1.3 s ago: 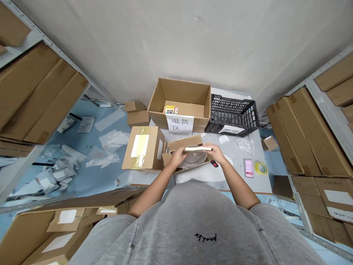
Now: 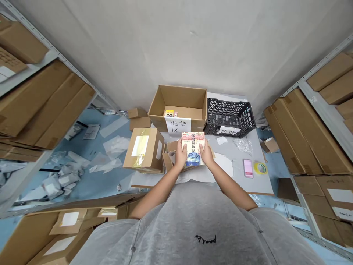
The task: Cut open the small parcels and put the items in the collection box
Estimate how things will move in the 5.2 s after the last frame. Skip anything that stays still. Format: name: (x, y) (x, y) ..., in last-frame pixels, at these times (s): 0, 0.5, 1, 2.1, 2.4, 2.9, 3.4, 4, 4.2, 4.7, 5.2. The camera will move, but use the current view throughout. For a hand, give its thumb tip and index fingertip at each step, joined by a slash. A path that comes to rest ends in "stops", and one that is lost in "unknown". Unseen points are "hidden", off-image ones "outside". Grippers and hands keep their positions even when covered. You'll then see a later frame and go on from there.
paperback book with red, white and blue cover: (193, 148) (195, 150) (192, 150) (193, 139) (192, 141) (190, 140) (189, 141) (185, 134) (178, 122) (172, 109) (169, 118)
left hand: (187, 142)/(183, 136) (189, 144)/(185, 138) (192, 142)/(197, 140) (189, 138)/(185, 137) (189, 142)/(185, 140) (190, 140)/(176, 136) (182, 135)/(185, 138) (180, 141)/(176, 132) (172, 128)/(168, 119) (167, 109)/(166, 106) (172, 117)/(166, 112)
right hand: (199, 144)/(201, 138) (201, 145)/(202, 139) (197, 145)/(192, 141) (198, 138)/(198, 137) (197, 141)/(197, 137) (196, 143)/(199, 137) (192, 147)/(190, 140) (192, 137)/(191, 134) (184, 127)/(185, 120) (175, 112)/(176, 110) (171, 116)/(171, 113)

